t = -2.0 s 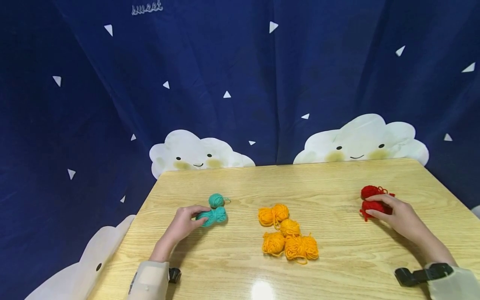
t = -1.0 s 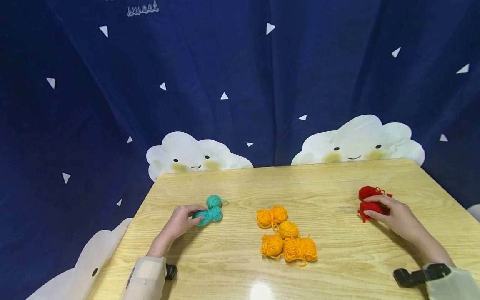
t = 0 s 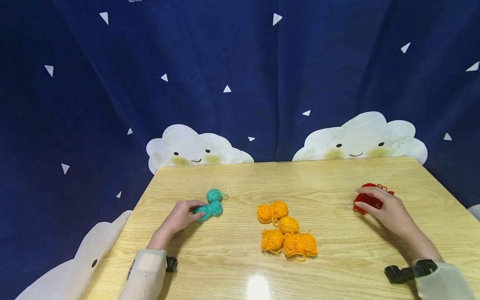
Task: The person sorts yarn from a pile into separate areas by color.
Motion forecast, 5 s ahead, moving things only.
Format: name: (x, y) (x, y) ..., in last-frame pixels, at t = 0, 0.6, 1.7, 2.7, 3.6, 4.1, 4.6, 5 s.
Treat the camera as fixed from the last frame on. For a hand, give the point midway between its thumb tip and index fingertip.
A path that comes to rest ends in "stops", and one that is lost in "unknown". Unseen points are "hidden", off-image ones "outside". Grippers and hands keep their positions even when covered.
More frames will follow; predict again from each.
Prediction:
small orange yarn skein: (272, 212) (272, 212) (272, 213) (271, 214) (282, 198) (287, 192) (291, 186) (293, 187)
right hand: (357, 197) (324, 197) (278, 206) (275, 209) (285, 194) (291, 187) (296, 182) (298, 184)

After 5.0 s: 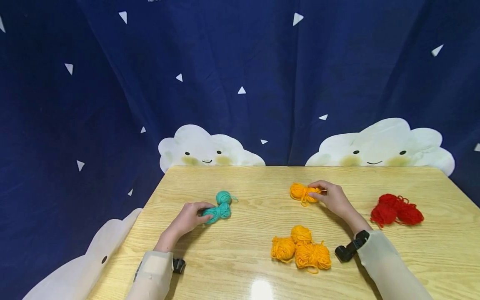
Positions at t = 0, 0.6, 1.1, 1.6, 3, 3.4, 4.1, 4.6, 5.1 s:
large orange yarn ball: (283, 249) (283, 249) (283, 249) (283, 249) (283, 249) (284, 249) (285, 249) (285, 243) (284, 237)
left hand: (217, 212) (217, 209) (220, 199) (236, 204) (276, 233) (287, 249) (286, 246) (284, 241) (284, 234)

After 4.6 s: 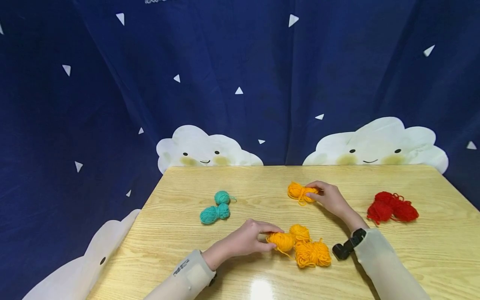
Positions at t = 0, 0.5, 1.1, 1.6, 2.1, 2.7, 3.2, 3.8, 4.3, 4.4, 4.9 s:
large orange yarn ball: (283, 242) (282, 235) (278, 216) (271, 201) (263, 190) (267, 187) (261, 178) (259, 176) (261, 178) (260, 178) (276, 180)
large orange yarn skein: (313, 254) (313, 254) (313, 254) (313, 254) (308, 252) (300, 251) (301, 249) (284, 243) (275, 241) (275, 242) (270, 249)
left hand: (282, 239) (282, 232) (278, 214) (271, 200) (263, 189) (266, 187) (260, 179) (258, 177) (258, 179) (258, 179) (272, 181)

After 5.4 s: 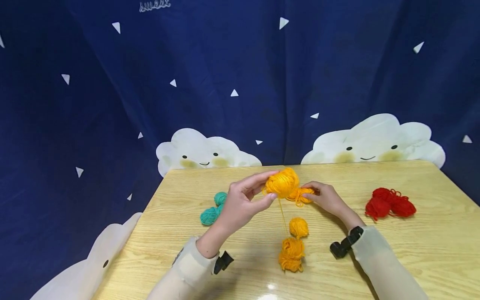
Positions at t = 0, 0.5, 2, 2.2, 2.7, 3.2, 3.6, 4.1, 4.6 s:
large orange yarn ball: (283, 183) (285, 197) (255, 217) (257, 215) stops
large orange yarn skein: (292, 254) (286, 245) (281, 248) stops
left hand: (278, 184) (282, 197) (254, 214) stops
right hand: (304, 192) (304, 191) (304, 191) (304, 191) (304, 191) (304, 191) (303, 188) (297, 194) (289, 209)

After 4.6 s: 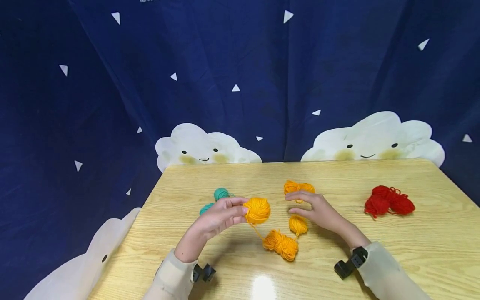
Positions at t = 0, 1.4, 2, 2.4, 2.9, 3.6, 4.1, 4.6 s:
large orange yarn ball: (257, 210) (258, 209) (248, 197) (238, 188) (230, 182) (221, 172) (210, 165) (187, 158)
large orange yarn skein: (281, 245) (282, 247) (283, 247) (283, 247) (283, 246) (295, 253) (315, 259) (326, 259)
left hand: (254, 207) (254, 207) (244, 196) (236, 187) (228, 181) (219, 172) (208, 167) (187, 160)
right hand: (289, 206) (276, 242) (277, 243) (276, 243) (276, 243) (289, 253) (307, 257) (318, 257)

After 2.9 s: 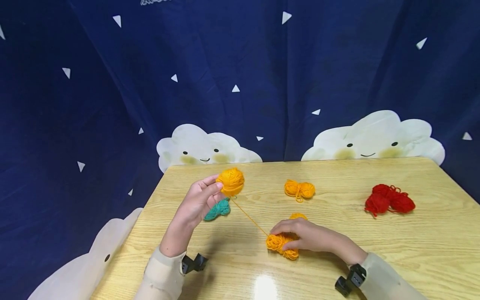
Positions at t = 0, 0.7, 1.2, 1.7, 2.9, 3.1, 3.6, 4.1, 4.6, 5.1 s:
large orange yarn ball: (230, 182) (221, 171) (210, 165) (188, 159) (95, 161) (80, 161) (180, 160) (209, 168) (225, 173) (227, 172)
large orange yarn skein: (283, 245) (296, 251) (315, 257) (326, 257) (336, 251) (336, 251) (335, 251) (344, 250) stops
left hand: (228, 181) (220, 172) (208, 167) (188, 160) unknown
right hand: (276, 242) (290, 251) (307, 255) (318, 255) (329, 249) (328, 249) (328, 249) (336, 246) stops

